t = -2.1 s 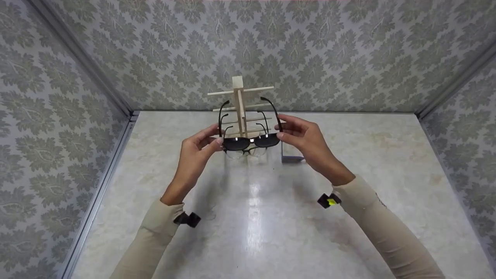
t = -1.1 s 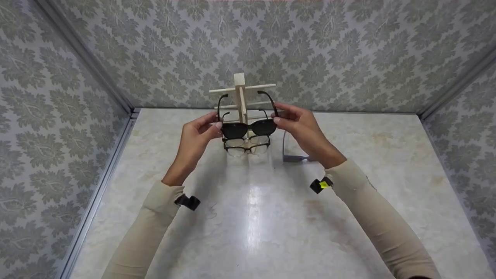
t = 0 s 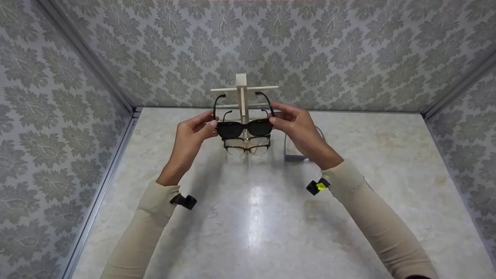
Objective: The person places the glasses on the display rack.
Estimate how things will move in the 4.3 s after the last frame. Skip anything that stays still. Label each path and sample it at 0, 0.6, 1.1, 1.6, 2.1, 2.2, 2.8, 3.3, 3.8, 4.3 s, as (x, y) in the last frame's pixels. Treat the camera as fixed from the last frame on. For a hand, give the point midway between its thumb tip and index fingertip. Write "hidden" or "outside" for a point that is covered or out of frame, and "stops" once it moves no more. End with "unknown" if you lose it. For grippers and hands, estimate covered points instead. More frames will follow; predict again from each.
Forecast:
left hand: (211, 115) (212, 113) (212, 113) (202, 125) (217, 151) (222, 154) (249, 167) (266, 165) (277, 161) (281, 156)
right hand: (266, 111) (266, 109) (265, 111) (282, 120) (301, 138) (304, 141) (326, 154) (327, 157) (324, 154) (322, 152)

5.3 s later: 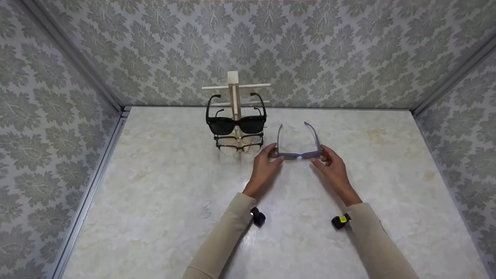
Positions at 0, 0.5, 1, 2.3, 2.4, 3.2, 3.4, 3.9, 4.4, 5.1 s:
blue-framed sunglasses: (299, 155) (300, 157) (300, 163) (304, 160) (304, 159) (301, 150) (299, 145) (289, 133) (268, 120) (245, 109)
left hand: (275, 149) (276, 151) (276, 152) (275, 148) (275, 147) (270, 139) (267, 134) (252, 122) (229, 110) (206, 100)
right hand: (312, 150) (316, 150) (318, 155) (324, 153) (325, 152) (325, 140) (324, 133) (316, 122) (297, 108) (274, 99)

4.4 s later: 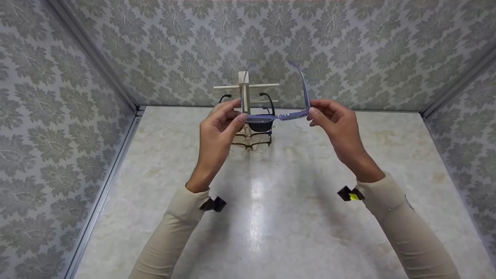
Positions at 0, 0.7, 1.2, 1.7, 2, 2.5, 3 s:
blue-framed sunglasses: (277, 117) (255, 107) (248, 101) (247, 100) (247, 102) stops
left hand: (240, 107) (219, 98) (213, 91) (212, 90) (214, 92) stops
right hand: (305, 107) (282, 97) (276, 93) (271, 93) (272, 95) stops

